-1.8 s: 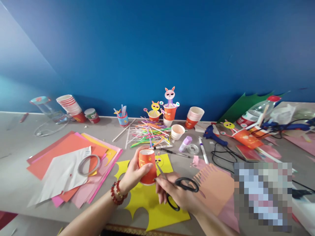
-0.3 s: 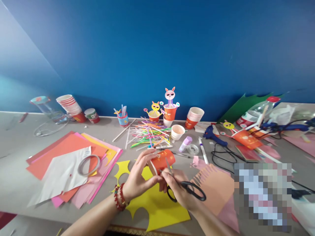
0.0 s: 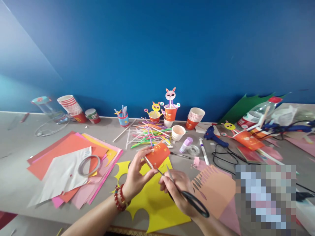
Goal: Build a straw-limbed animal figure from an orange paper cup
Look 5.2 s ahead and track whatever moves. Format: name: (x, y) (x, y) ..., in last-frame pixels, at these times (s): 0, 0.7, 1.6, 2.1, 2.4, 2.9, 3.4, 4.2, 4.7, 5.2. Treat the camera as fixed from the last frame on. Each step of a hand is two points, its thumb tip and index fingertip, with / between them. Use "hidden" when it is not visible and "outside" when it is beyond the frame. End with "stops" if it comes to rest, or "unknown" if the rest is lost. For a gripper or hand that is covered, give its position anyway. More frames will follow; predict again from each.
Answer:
orange paper cup: (157, 157) (155, 157) (149, 180) (146, 195) (148, 192) (151, 185) (153, 178) (153, 175) (153, 176) (150, 175)
black-handled scissors: (181, 191) (179, 186) (176, 200) (178, 207) (178, 195) (177, 186) (181, 187) stops
left hand: (156, 170)/(152, 153) (155, 170)/(152, 151) (149, 164)/(158, 161) (155, 166)/(158, 179) (154, 168)/(157, 175) (152, 167)/(157, 167) (148, 162)/(158, 159) (153, 178)/(153, 157) (145, 163)/(158, 155) (143, 158)/(159, 156)
right hand: (164, 176)/(161, 188) (164, 172)/(160, 184) (161, 183)/(163, 190) (160, 190)/(166, 199) (159, 183)/(165, 199) (160, 174)/(158, 190) (166, 172)/(162, 184) (159, 177)/(166, 182) (165, 173)/(166, 182) (167, 172)/(163, 179)

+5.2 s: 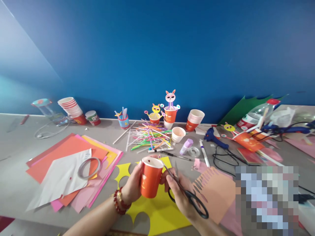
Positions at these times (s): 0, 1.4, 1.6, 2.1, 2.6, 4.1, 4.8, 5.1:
orange paper cup: (151, 177) (153, 173) (154, 172) (154, 171) (153, 165) (151, 164) (149, 161) (148, 161)
black-handled scissors: (182, 188) (184, 193) (183, 193) (183, 191) (182, 192) (181, 196) (178, 186) (178, 187)
left hand: (144, 160)/(159, 158) (153, 169)/(152, 169) (152, 169)/(152, 172) (153, 170)/(155, 172) (153, 171)/(155, 173) (153, 170)/(157, 171) stops
right hand: (168, 174)/(164, 181) (166, 176)/(164, 188) (165, 178)/(168, 193) (166, 178)/(166, 194) (165, 176)/(160, 191) (164, 180)/(160, 189) (163, 173)/(158, 186) (163, 173)/(158, 186)

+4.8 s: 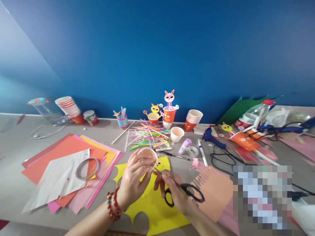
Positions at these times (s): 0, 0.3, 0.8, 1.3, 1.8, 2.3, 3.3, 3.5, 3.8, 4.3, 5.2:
orange paper cup: (148, 161) (147, 161) (147, 160) (150, 162) (146, 160) (149, 161) (151, 161) (153, 160) (158, 159) (157, 156) (159, 160)
black-handled scissors: (177, 186) (177, 187) (173, 183) (178, 187) (175, 184) (177, 191) (177, 192) (176, 194) (178, 196) (176, 187) (177, 186)
left hand: (150, 170)/(156, 169) (150, 170)/(155, 170) (149, 170)/(156, 169) (150, 167)/(152, 169) (149, 169)/(154, 171) (150, 169)/(153, 173) (152, 171)/(155, 175) (153, 171)/(154, 172) (152, 171)/(155, 175) (152, 172)/(157, 177) (154, 174)/(159, 178)

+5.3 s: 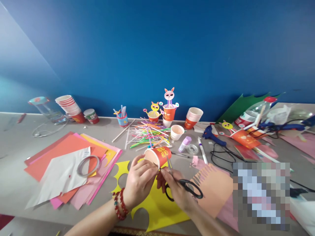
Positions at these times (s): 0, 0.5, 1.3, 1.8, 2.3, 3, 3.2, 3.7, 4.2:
orange paper cup: (158, 157) (161, 156) (163, 158) (160, 160) (160, 162) (162, 161) (162, 162) (158, 159) (164, 157)
black-handled scissors: (176, 182) (176, 181) (170, 192) (173, 188) (169, 193) (171, 193) (174, 194) (177, 183) (174, 191)
left hand: (154, 171)/(159, 175) (155, 169)/(158, 173) (152, 169)/(156, 169) (153, 168)/(155, 170) (152, 169)/(158, 171) (154, 170)/(157, 174) (155, 171)/(159, 175) (154, 174)/(160, 176) (156, 172)/(158, 171)
right hand: (162, 169)/(160, 183) (162, 168)/(159, 181) (163, 173)/(160, 177) (160, 172)/(158, 177) (159, 172)/(160, 179) (162, 174)/(160, 181) (162, 175)/(160, 181) (161, 170)/(161, 188) (161, 175)/(160, 182)

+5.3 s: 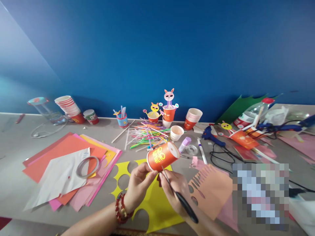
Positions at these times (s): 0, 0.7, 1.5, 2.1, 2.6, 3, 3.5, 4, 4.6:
orange paper cup: (163, 157) (160, 155) (161, 157) (161, 159) (162, 161) (162, 160) (162, 155) (156, 153) (156, 153)
black-handled scissors: (175, 192) (176, 184) (175, 184) (171, 195) (177, 183) (177, 184) (177, 185) (176, 183) (174, 182)
left hand: (157, 171)/(156, 173) (154, 166)/(152, 170) (156, 167)/(154, 173) (154, 168)/(151, 175) (154, 167)/(153, 173) (154, 167)/(155, 173) (156, 169)/(155, 171) (153, 164)/(152, 165) (154, 166)/(155, 169)
right hand: (161, 175)/(160, 185) (161, 170)/(158, 184) (160, 170)/(159, 184) (162, 174)/(161, 182) (160, 172)/(161, 184) (160, 171)/(160, 183) (162, 171)/(158, 185) (162, 169)/(158, 181) (164, 166)/(157, 180)

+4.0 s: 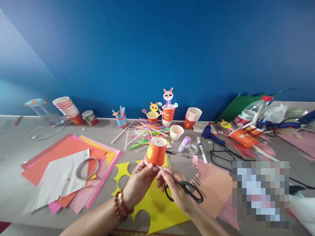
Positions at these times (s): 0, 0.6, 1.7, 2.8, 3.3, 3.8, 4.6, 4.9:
orange paper cup: (156, 153) (156, 153) (157, 157) (157, 154) (158, 157) (160, 159) (162, 160) (158, 161)
black-handled scissors: (177, 183) (174, 182) (174, 194) (174, 181) (175, 187) (171, 195) (182, 182) (180, 183)
right hand: (162, 169)/(158, 181) (164, 166)/(157, 180) (163, 175)/(161, 181) (162, 166)/(158, 181) (160, 171)/(159, 183) (160, 177)/(160, 184) (164, 170)/(162, 182) (162, 170)/(161, 183)

